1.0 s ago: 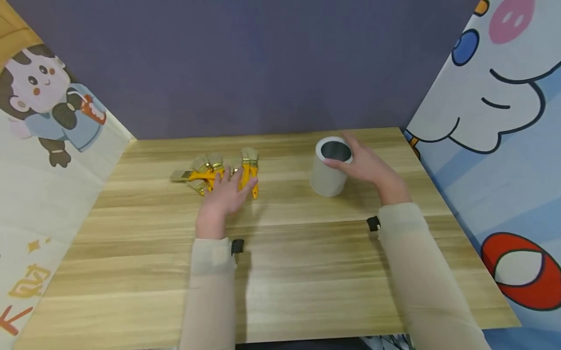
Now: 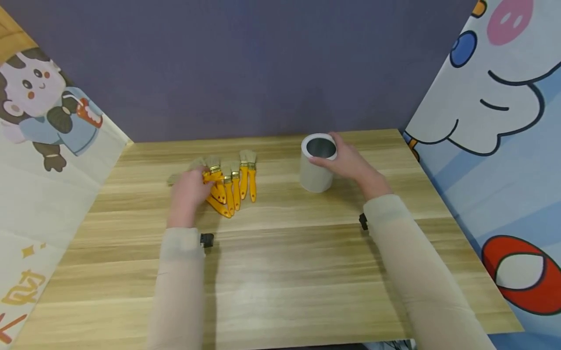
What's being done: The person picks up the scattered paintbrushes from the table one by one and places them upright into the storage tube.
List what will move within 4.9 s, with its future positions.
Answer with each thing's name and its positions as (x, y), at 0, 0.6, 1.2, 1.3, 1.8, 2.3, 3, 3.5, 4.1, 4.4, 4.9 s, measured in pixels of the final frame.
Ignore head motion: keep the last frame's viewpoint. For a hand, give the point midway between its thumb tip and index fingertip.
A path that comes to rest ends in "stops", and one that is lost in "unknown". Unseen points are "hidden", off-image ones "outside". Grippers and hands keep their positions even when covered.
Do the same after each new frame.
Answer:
yellow-handled paintbrush: (207, 177) (201, 180) (199, 177) (200, 178) (200, 174) (190, 160) (207, 142) (264, 108) (318, 123) (329, 137) (335, 141)
left hand: (210, 175) (185, 177) (186, 184) (186, 184) (185, 176) (179, 157) (202, 132) (264, 93) (325, 109) (337, 135) (340, 144)
right hand: (324, 142) (323, 143) (323, 143) (323, 143) (324, 142) (324, 142) (323, 142) (323, 145) (322, 143) (321, 144) (315, 151)

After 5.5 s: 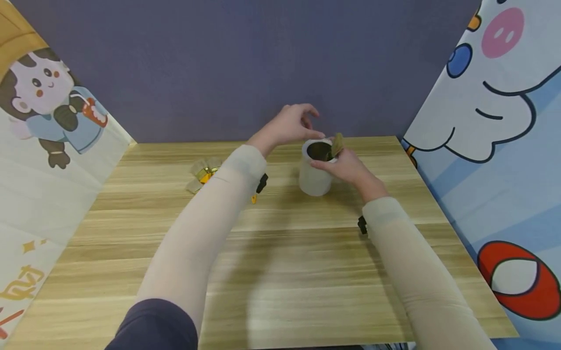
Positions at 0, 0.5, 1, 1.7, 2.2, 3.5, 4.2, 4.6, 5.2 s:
yellow-handled paintbrush: (201, 173) (201, 173) (201, 173) (206, 180) (213, 181) (228, 175) (229, 157) (238, 131) (281, 101)
yellow-handled paintbrush: (218, 177) (218, 177) (218, 177) (218, 177) (223, 179) (238, 175) stops
yellow-handled paintbrush: (231, 190) (231, 190) (231, 190) (231, 190) (231, 190) (242, 191) stops
yellow-handled paintbrush: (238, 186) (238, 186) (238, 186) (238, 186) (238, 186) (251, 191) stops
yellow-handled paintbrush: (246, 175) (246, 175) (246, 175) (246, 175) (246, 175) (263, 180) stops
yellow-handled paintbrush: (255, 174) (255, 174) (255, 174) (255, 174) (255, 174) (269, 183) stops
left hand: (324, 125) (257, 120) (223, 146) (202, 170) (213, 174) (231, 169) (233, 148) (242, 123) (287, 97)

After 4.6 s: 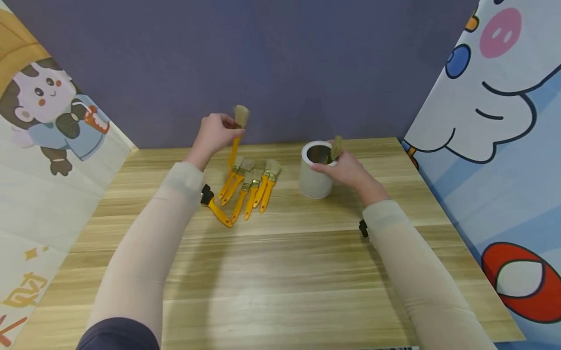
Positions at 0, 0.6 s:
yellow-handled paintbrush: (237, 137) (281, 109)
left hand: (242, 127) (286, 101)

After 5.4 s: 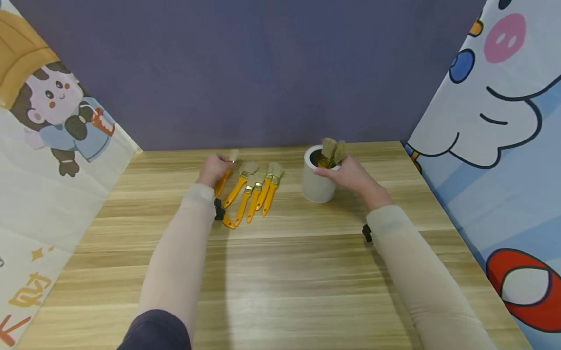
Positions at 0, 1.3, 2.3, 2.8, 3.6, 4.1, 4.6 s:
yellow-handled paintbrush: (226, 174) (295, 117) (324, 133) (334, 146) (331, 160) stops
yellow-handled paintbrush: (241, 184) (241, 184) (241, 184) (241, 184) (245, 176) (248, 171) (204, 175)
yellow-handled paintbrush: (244, 201) (244, 201) (244, 201) (244, 201) (241, 210) (239, 213) (232, 204)
yellow-handled paintbrush: (255, 197) hidden hidden hidden hidden (252, 209) (236, 196)
left hand: (232, 163) (300, 110) (331, 127) (336, 148) (292, 163) (271, 192) (241, 182)

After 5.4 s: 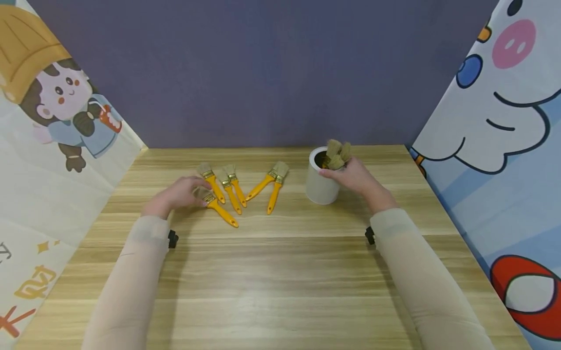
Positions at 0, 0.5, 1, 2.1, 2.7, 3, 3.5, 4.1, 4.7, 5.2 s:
wide yellow-handled paintbrush: (216, 207) (218, 208) (216, 207) (207, 180) (206, 149) (201, 148) (239, 137) (289, 118) (312, 132) (315, 141)
left hand: (210, 197) (212, 203) (206, 208) (193, 182) (189, 152) (190, 143) (231, 129) (285, 111) (310, 123) (318, 132)

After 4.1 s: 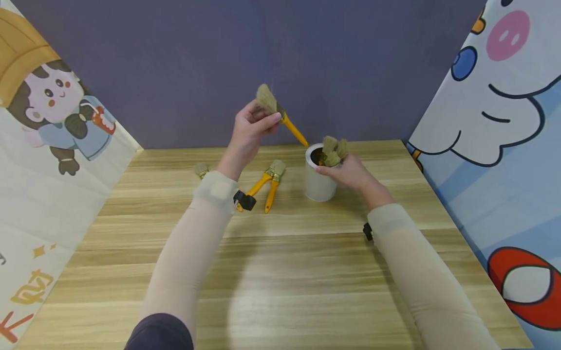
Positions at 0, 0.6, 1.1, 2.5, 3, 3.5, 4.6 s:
wide yellow-handled paintbrush: (282, 116) (306, 129) (311, 138) (321, 145) stops
left hand: (279, 109) (305, 120) (313, 129) (320, 147) (291, 139) (273, 165) (277, 176)

